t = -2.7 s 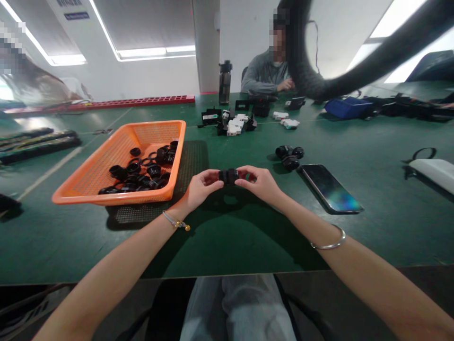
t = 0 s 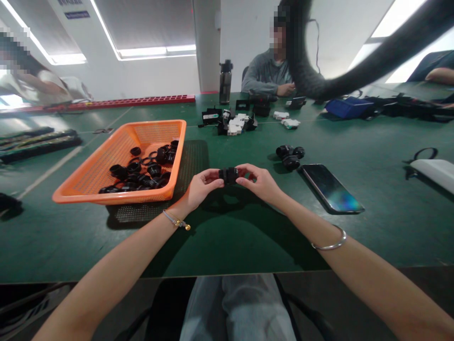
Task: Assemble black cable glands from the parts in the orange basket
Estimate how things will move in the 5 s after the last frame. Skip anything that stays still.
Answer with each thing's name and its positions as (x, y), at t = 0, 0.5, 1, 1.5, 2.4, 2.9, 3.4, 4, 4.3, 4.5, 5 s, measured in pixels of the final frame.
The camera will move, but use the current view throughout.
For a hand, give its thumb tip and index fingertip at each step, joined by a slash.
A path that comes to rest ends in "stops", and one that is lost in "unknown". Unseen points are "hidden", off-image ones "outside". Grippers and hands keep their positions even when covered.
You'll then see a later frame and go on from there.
left hand: (226, 184)/(223, 174) (225, 182)/(223, 174) (225, 182)/(222, 173) (228, 182)/(223, 177) (224, 184)/(223, 176) (228, 184)/(225, 177) (227, 189)/(226, 177) (226, 182)/(224, 182) (226, 182)/(224, 183) (227, 184)/(225, 183) (228, 189)/(226, 178)
right hand: (233, 180)/(232, 172) (236, 182)/(231, 170) (234, 182)/(231, 170) (233, 186)/(229, 170) (232, 182)/(229, 175) (231, 186)/(225, 172) stops

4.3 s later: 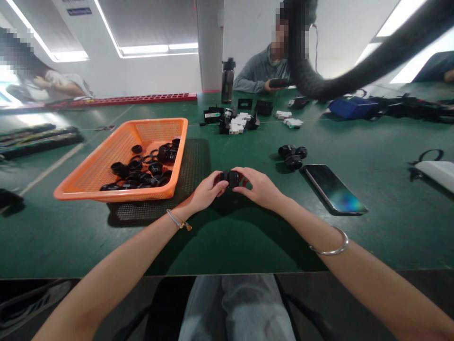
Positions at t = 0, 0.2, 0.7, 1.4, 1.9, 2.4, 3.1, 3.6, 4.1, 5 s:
left hand: (227, 181)/(225, 182) (228, 183)/(226, 182) (229, 188)/(227, 177) (227, 176)/(222, 184) (227, 181)/(226, 181) (227, 188)/(226, 175) (227, 181)/(227, 181) (228, 183)/(228, 180) (229, 186)/(227, 174) (228, 187)/(226, 172)

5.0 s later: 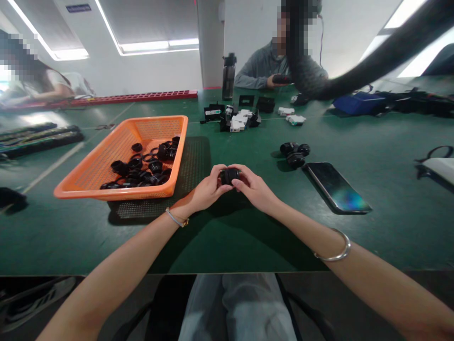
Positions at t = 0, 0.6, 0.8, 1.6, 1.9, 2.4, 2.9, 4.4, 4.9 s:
black cable gland: (230, 176) (231, 179) (232, 180) (231, 176) (231, 178) (242, 169) (283, 153) stops
left hand: (229, 185)/(227, 170) (231, 189)/(228, 173) (231, 190)/(228, 173) (230, 186)/(228, 171) (231, 188)/(227, 174) (229, 186)/(223, 163) (228, 190)/(226, 170) (165, 155)/(164, 156) (162, 168)/(157, 167)
right hand: (231, 181)/(227, 170) (231, 184)/(226, 173) (231, 182)/(227, 175) (230, 183)/(227, 173) (230, 185)/(227, 174) (242, 177)/(241, 165) (279, 160)/(284, 150) (257, 169)/(254, 168) (257, 170)/(254, 168)

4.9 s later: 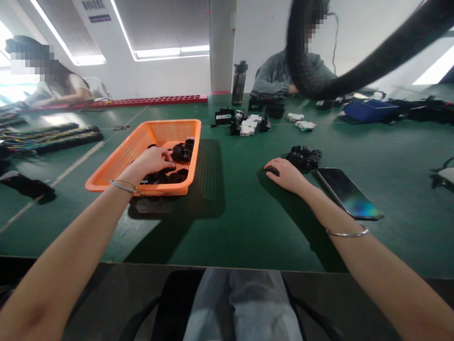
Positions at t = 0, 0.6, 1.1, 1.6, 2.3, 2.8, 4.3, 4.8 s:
black cable gland: hidden (178, 149) (170, 143) (240, 172) (243, 180) (244, 181) (244, 172) (243, 172)
left hand: (176, 168)/(171, 167) (177, 154)/(178, 145) (176, 149)/(176, 138) (242, 179)/(251, 167) (242, 170)/(241, 163) (227, 156)/(234, 168) (237, 172)/(236, 174) (240, 172)/(235, 174)
right hand: (266, 173)/(263, 171) (266, 173)/(263, 171) (265, 173)/(261, 171) (253, 172)/(243, 170) (241, 192)/(238, 179) (240, 191)/(236, 175) (252, 182)/(248, 166) (249, 177)/(247, 168)

